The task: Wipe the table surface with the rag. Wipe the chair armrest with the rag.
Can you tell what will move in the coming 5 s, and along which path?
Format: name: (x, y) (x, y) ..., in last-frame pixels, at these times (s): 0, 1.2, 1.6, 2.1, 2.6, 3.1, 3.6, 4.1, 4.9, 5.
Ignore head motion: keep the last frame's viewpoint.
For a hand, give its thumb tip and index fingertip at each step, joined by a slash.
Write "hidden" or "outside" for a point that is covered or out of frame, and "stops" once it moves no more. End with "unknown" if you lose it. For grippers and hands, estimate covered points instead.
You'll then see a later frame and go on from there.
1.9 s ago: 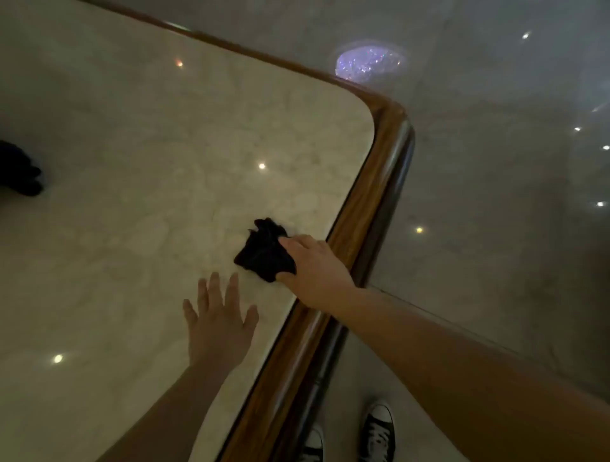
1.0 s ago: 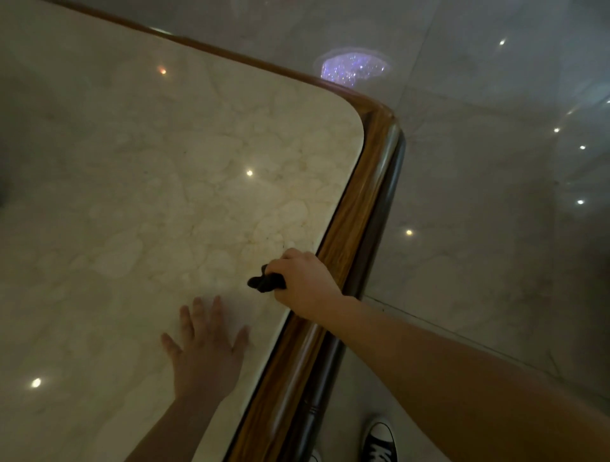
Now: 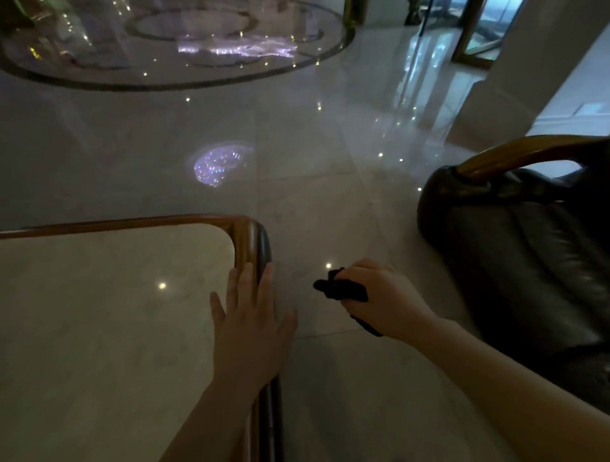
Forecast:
small black rag: (345, 291) outside outside outside outside outside outside outside outside outside
left hand: (292, 303)/(267, 264) outside outside outside outside outside outside outside outside outside
right hand: (342, 298)/(335, 288) outside outside outside outside outside outside outside outside outside

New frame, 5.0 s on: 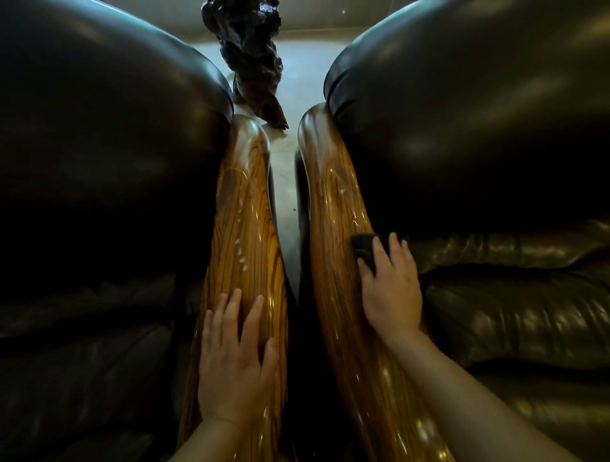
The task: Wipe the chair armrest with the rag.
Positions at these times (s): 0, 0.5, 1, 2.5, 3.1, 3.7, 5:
small black rag: (370, 248) (349, 220) (344, 208) (331, 174) (313, 193) (322, 157) (341, 201)
left hand: (270, 340)/(257, 299) (269, 341)/(256, 300) (270, 341)/(258, 299) (256, 324)/(251, 292) (255, 323)/(251, 292) (258, 325)/(252, 290) (255, 321)/(250, 293)
right hand: (362, 261)/(377, 238) (341, 229)/(354, 209) (334, 218)/(346, 201) (322, 183)/(330, 166) (312, 199)/(311, 185) (310, 179)/(309, 170) (329, 216)/(327, 198)

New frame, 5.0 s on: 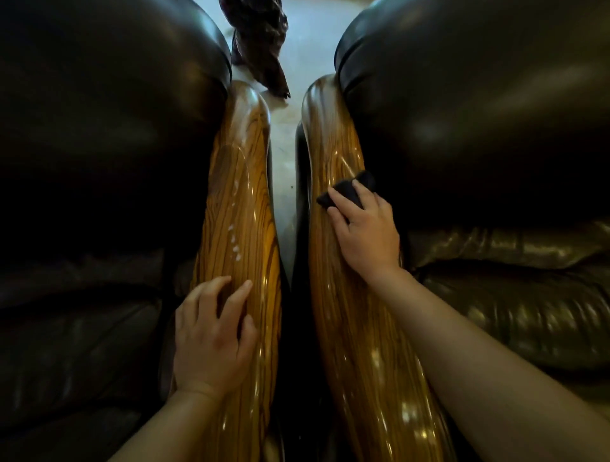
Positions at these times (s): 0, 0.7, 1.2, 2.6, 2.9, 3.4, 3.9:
small black rag: (347, 191) (366, 247) (306, 267) (249, 240) (252, 178) (248, 199) (236, 197)
left hand: (247, 317)/(243, 286) (243, 324)/(240, 292) (233, 367)/(228, 322) (233, 312)/(226, 280) (243, 312)/(228, 274) (239, 313)/(229, 274) (236, 313)/(228, 271)
right hand: (333, 206)/(332, 187) (351, 267)/(353, 243) (301, 275)/(298, 256) (238, 268)/(234, 239) (246, 182)/(253, 163) (245, 211)/(247, 186) (224, 232)/(218, 216)

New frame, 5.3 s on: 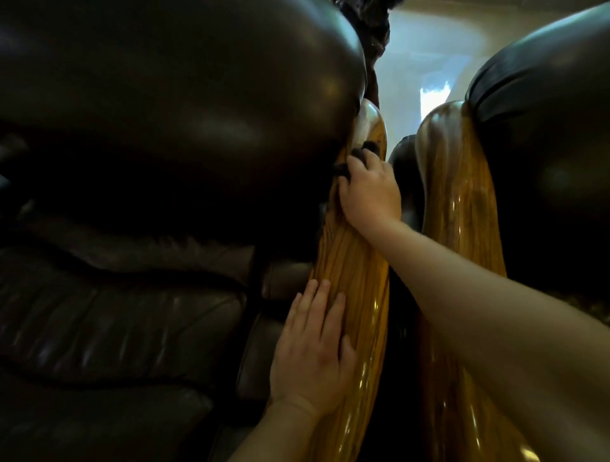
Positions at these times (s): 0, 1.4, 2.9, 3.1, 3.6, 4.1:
small black rag: (356, 160) (355, 177) (278, 400) (263, 441) outside outside
left hand: (345, 335)/(339, 294) (344, 333)/(338, 294) outside outside outside outside
right hand: (344, 176)/(349, 162) (340, 219)/(334, 199) (272, 446)/(262, 411) outside outside outside

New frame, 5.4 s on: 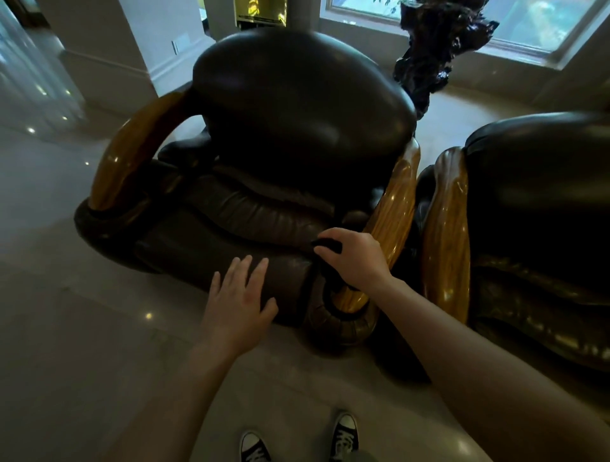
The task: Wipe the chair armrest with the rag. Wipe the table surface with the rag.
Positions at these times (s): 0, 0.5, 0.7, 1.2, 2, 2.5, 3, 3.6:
small black rag: (329, 248) (311, 247) (311, 253) (302, 290) outside outside outside outside
left hand: (273, 299)/(261, 259) (237, 300)/(220, 256) (242, 305)/(220, 266) (253, 366)/(208, 337) outside outside unknown
right hand: (318, 247)/(320, 233) (302, 246)/(303, 230) (300, 251)/(298, 237) (288, 289)/(281, 275) outside outside outside outside

